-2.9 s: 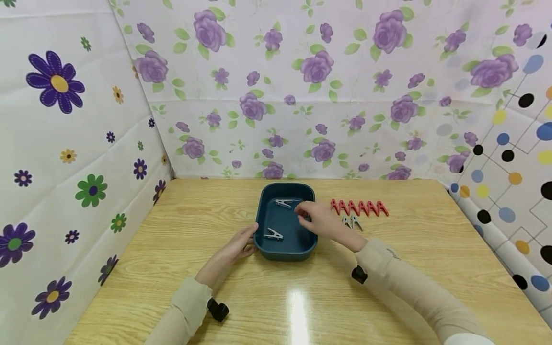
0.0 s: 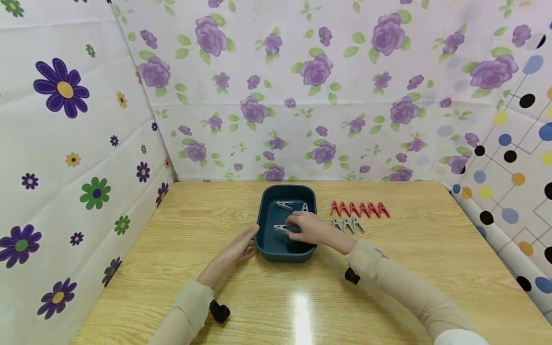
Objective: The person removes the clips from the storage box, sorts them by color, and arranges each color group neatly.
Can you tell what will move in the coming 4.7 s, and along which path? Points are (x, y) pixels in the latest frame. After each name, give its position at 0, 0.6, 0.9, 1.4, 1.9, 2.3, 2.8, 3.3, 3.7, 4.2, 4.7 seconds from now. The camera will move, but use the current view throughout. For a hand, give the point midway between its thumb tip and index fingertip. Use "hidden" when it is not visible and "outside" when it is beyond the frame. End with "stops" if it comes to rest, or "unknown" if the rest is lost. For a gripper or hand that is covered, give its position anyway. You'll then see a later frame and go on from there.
light gray clip: (282, 228) (283, 225) (286, 219) (295, 209) (306, 203) (320, 207) (334, 211) (350, 215) (363, 217) (367, 222) (367, 224)
right hand: (282, 228) (283, 226) (287, 221) (294, 214) (305, 208) (318, 210) (330, 216) (345, 220) (359, 223) (363, 228) (368, 228)

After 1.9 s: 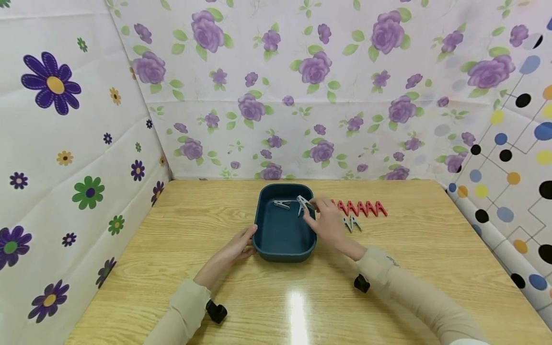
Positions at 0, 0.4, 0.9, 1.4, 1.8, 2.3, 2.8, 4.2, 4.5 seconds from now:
light gray clip: (304, 202) (319, 206) (332, 210) (348, 214) (361, 216) (365, 221) (365, 223) hidden hidden
right hand: (303, 207) (316, 210) (328, 215) (343, 219) (358, 222) (361, 227) (366, 227) (345, 210) (335, 211)

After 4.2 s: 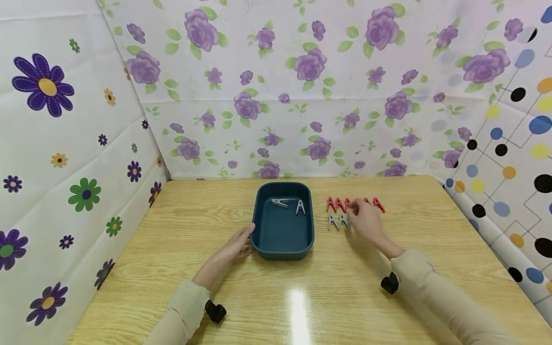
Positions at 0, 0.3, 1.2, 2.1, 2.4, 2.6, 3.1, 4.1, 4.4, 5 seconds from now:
right hand: (342, 208) (333, 208) (303, 198) (286, 197) (282, 200) (281, 201) (283, 204) (280, 205) stops

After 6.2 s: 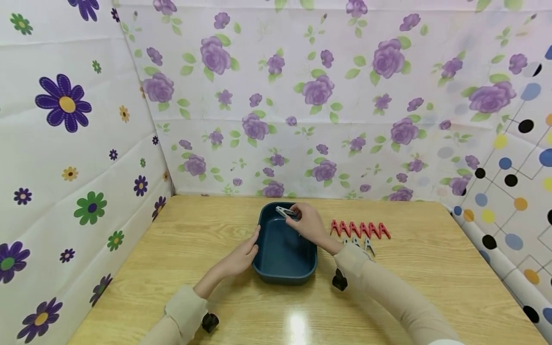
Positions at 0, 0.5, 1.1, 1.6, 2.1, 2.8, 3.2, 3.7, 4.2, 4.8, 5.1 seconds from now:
light gray clip: (285, 212) (294, 214) (307, 215) (321, 219) (335, 221) (348, 227) (360, 233) (373, 238) (383, 243) stops
right hand: (284, 214) (292, 217) (306, 217) (320, 221) (332, 223) (346, 230) (356, 236) (369, 242) (377, 246) stops

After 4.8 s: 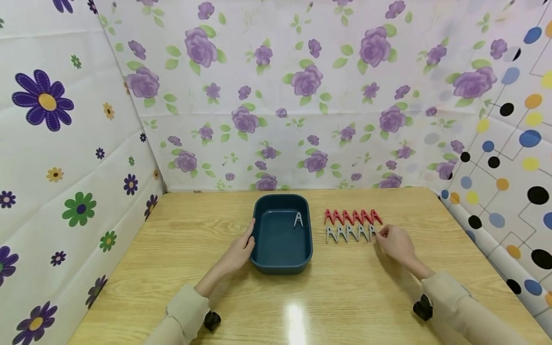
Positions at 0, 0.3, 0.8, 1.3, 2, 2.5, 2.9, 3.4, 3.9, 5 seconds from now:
light gray clip: (298, 219) (298, 219) (298, 219) (298, 219) hidden hidden hidden (284, 214) (290, 209) (303, 207)
left hand: (252, 225) (252, 226) (252, 226) (252, 226) (250, 231) (250, 235) (247, 240) stops
right hand: (373, 234) (372, 233) (357, 220) (318, 209) (290, 215) (287, 223) (287, 221) (282, 216) (286, 212) (300, 209)

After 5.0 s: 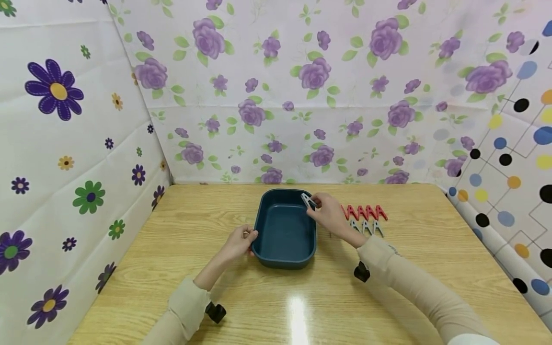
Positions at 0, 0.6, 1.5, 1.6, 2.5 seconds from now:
light gray clip: (308, 201) (321, 203) (338, 210) (342, 210) (370, 218)
right hand: (305, 203) (315, 205) (334, 212) (337, 213) (367, 224)

